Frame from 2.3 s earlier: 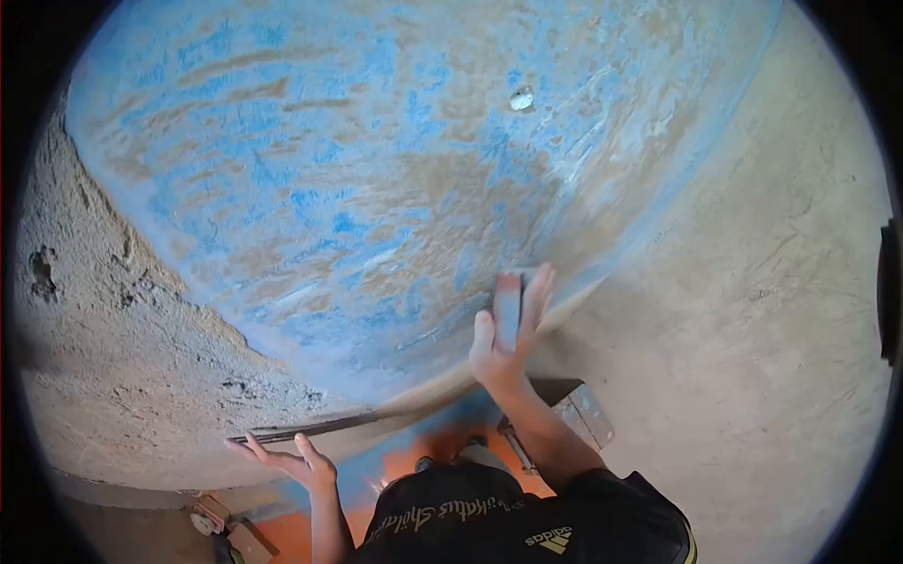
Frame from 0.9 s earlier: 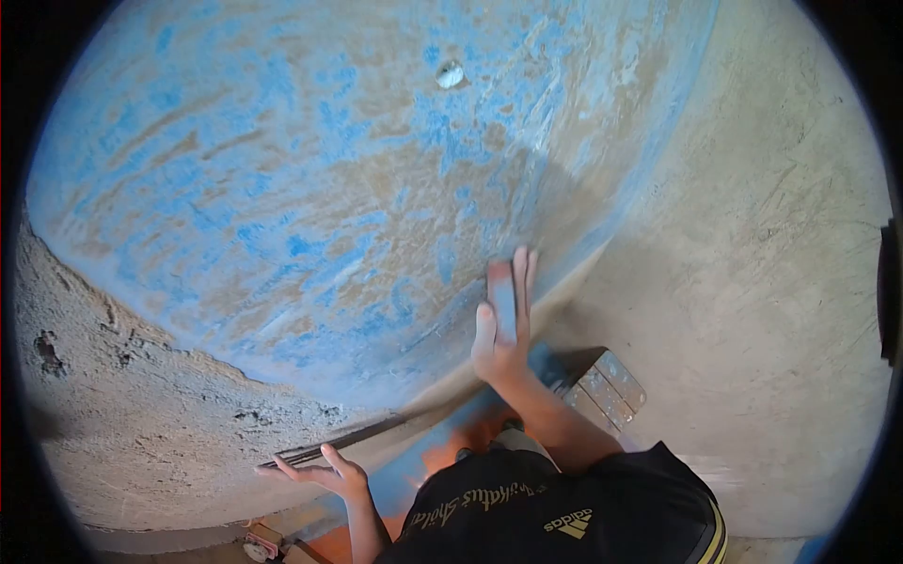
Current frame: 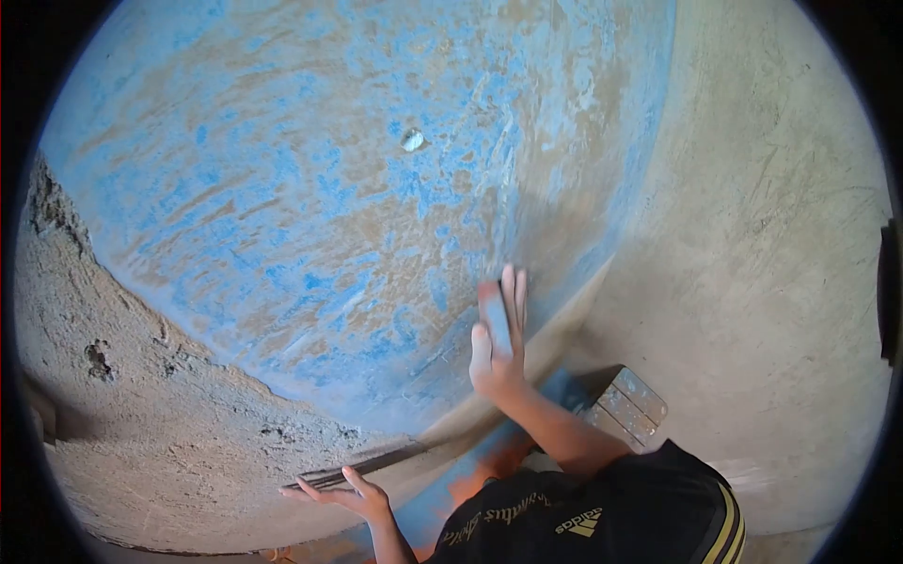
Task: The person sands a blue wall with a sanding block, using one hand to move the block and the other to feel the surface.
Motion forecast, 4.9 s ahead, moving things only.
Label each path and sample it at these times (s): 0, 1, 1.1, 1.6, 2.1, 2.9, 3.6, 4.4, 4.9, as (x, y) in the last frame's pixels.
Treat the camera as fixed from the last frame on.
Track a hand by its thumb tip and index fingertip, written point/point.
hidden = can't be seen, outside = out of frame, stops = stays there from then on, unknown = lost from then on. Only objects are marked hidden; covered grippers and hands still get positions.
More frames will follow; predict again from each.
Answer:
reddish sanding block with blue dust: (498, 314) (574, 186) (599, 147) (578, 152) (584, 109) (583, 92) (547, 72) (440, 247) (491, 99)
left hand: (341, 466)/(293, 476) (372, 459)/(322, 475) (387, 446)/(337, 463) (372, 379)/(324, 400) (306, 236)/(213, 175) (240, 128)/(165, 36) (230, 141)/(176, 33) (233, 147)/(167, 65) (229, 153)/(160, 76)
right hand: (481, 321)/(482, 278) (556, 190)/(544, 164) (579, 148)/(571, 121) (556, 166)/(554, 138) (560, 123)/(561, 96) (572, 96)/(559, 73) (513, 101)/(489, 79) (437, 244)/(393, 269) (466, 134)/(417, 113)

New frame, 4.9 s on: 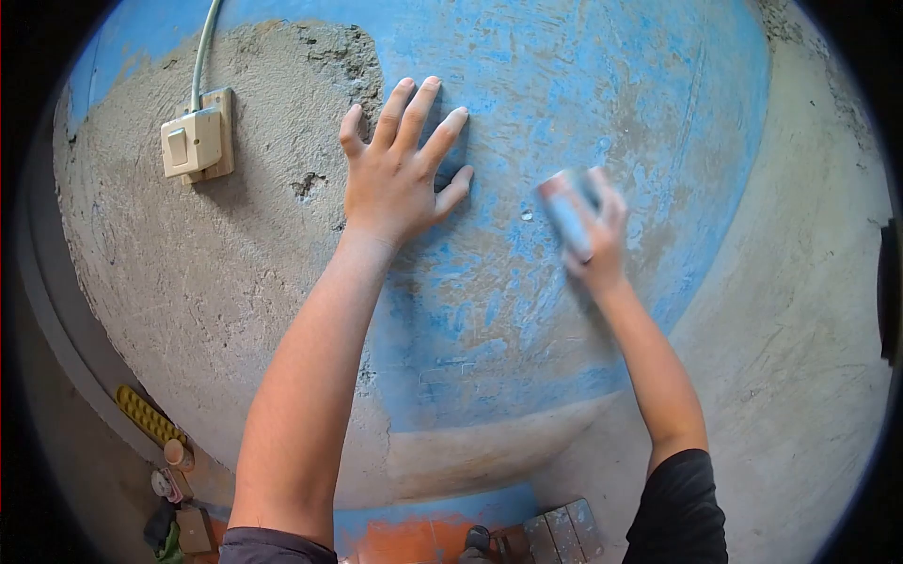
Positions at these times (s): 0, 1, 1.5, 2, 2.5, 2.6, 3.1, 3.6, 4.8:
reddish sanding block with blue dust: (570, 213) (527, 254) (585, 188) (548, 202) (544, 197) (544, 200) (563, 211) (633, 194) (557, 388)
right hand: (552, 226)/(536, 203) (534, 248)/(509, 229) (561, 203)/(560, 165) (546, 207)/(529, 184) (551, 213)/(520, 192) (550, 219)/(519, 199) (553, 225)/(547, 192) (602, 208)/(620, 173) (544, 390)/(556, 373)

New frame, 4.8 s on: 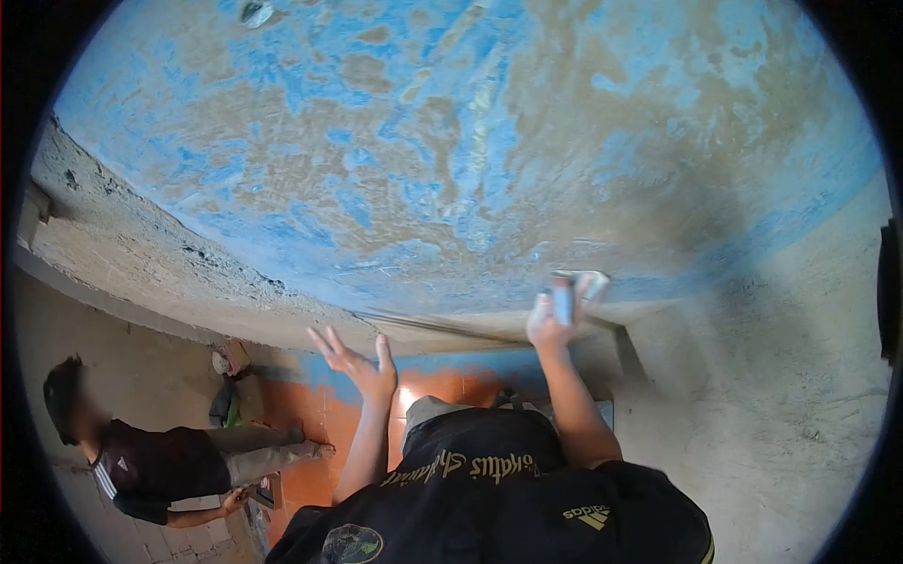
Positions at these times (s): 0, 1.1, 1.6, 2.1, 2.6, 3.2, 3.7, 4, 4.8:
reddish sanding block with blue dust: (573, 295) (472, 282) (532, 295) (521, 269) (677, 279) (699, 272) (663, 272) (578, 274) (487, 284)
left hand: (380, 335)/(325, 326) (259, 291)/(214, 279) (262, 297)/(216, 281) (258, 294)/(214, 281) (309, 302)/(243, 291) (377, 262)/(300, 251) (433, 278)/(354, 255) (439, 284)/(358, 258) (285, 309)/(227, 298)
right hand: (553, 292)/(576, 272) (438, 274)/(480, 257) (516, 281)/(555, 266) (519, 271)/(547, 236) (637, 262)/(670, 246) (680, 266)/(697, 248) (633, 266)/(655, 243) (561, 276)/(586, 251) (445, 280)/(476, 250)

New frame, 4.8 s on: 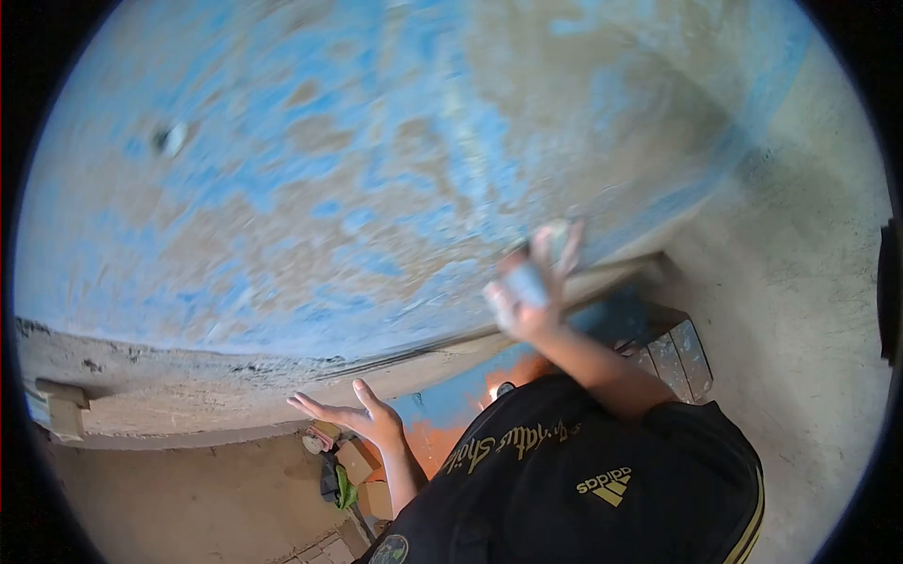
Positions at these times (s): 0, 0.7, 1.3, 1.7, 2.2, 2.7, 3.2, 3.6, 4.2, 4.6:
reddish sanding block with blue dust: (533, 269) (430, 331) (471, 305) (507, 286) (705, 177) (706, 173) (709, 169) (701, 172) (721, 172) (693, 185)
left hand: (353, 379)/(293, 394) (315, 401)/(266, 400) (333, 395)/(280, 392) (322, 389)/(276, 389) (409, 355)/(337, 357) (453, 318)/(381, 329) (484, 307)/(408, 320) (504, 297)/(424, 309) (502, 298)/(426, 313) (407, 331)/(337, 359)
right hand: (492, 284)/(508, 243) (417, 331)/(419, 301) (454, 304)/(448, 278) (520, 279)/(513, 250) (652, 180)/(678, 144) (691, 179)/(709, 142) (687, 174)/(704, 143) (675, 177)/(692, 148) (684, 179)/(693, 153) (656, 201)/(662, 171)

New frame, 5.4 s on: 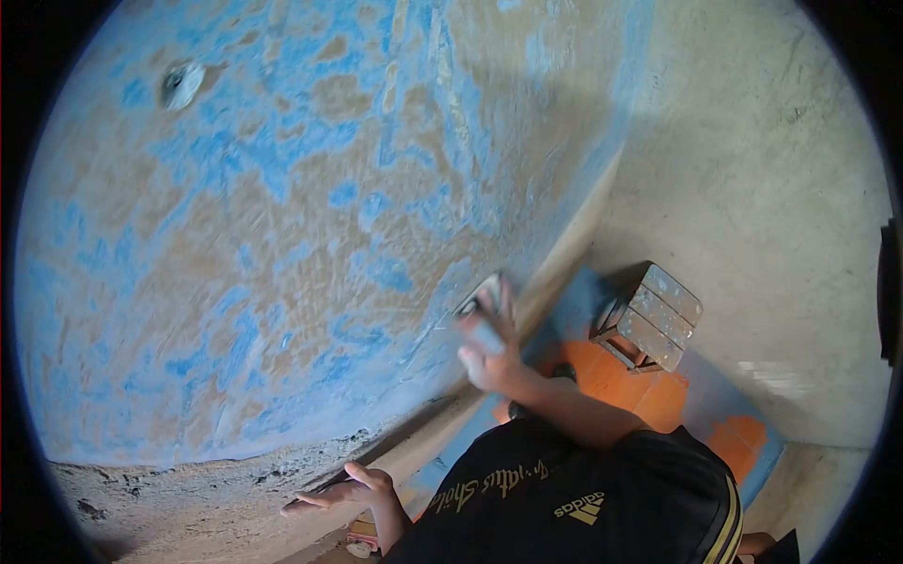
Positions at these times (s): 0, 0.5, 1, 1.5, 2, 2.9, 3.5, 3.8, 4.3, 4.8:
reddish sanding block with blue dust: (484, 317) (479, 312) (528, 240) (605, 119) (587, 118) (541, 203) (471, 272) (442, 306) (411, 363) (408, 363)
left hand: (340, 461)/(290, 492) (349, 464)/(295, 492) (338, 463)/(291, 490) (341, 461)/(299, 484) (438, 371)/(381, 407) (417, 417)/(362, 454) (358, 484)/(314, 511) (360, 482)/(312, 503) (366, 481)/(316, 500) (369, 480)/(321, 500)
right hand: (461, 343)/(455, 315) (463, 328)/(459, 293) (509, 258)/(515, 221) (569, 144)/(567, 113) (572, 137)/(573, 92) (509, 238)/(517, 180) (429, 329)/(415, 274) (399, 341)/(376, 314) (394, 366)/(377, 338) (412, 353)/(386, 328)

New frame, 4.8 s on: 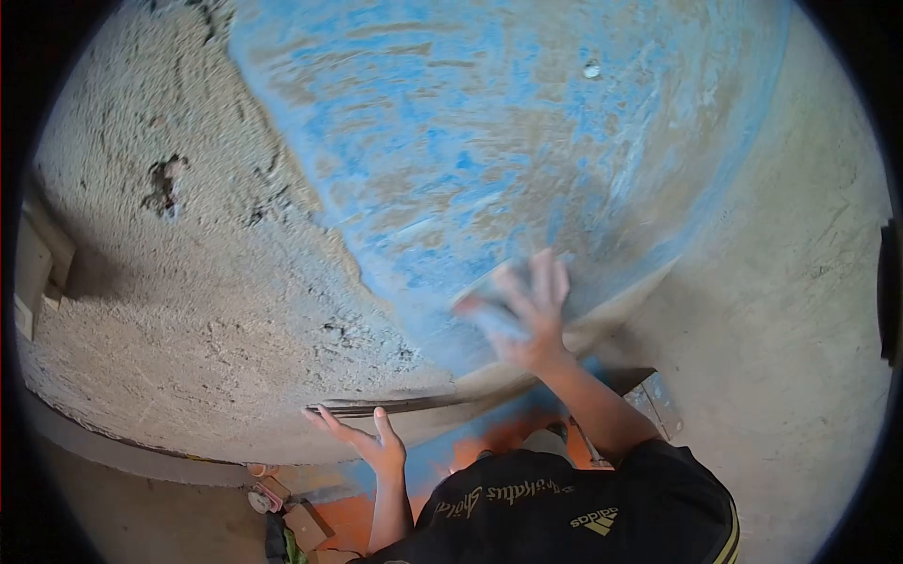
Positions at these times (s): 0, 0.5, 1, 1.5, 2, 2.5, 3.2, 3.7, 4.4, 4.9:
reddish sanding block with blue dust: (499, 306) (656, 233) (685, 203) (683, 183) (712, 142) (644, 194) (517, 247) (570, 191) (455, 256) (507, 179)
left hand: (377, 408)/(318, 405) (449, 382)/(385, 381) (513, 337)/(450, 340) (519, 345)/(450, 355) (509, 350)/(445, 358) (431, 367)/(372, 371) (387, 393)/(328, 387) (381, 396)/(330, 389) (384, 396)/(331, 388) (388, 404)/(334, 391)
right hand: (504, 302)/(503, 271) (610, 249)/(625, 222) (675, 215)/(680, 187) (676, 178)/(681, 153) (690, 154)/(693, 128) (632, 200)/(633, 168) (528, 230)/(527, 188) (528, 203)/(531, 153) (476, 232)/(455, 201) (489, 182)/(488, 124)

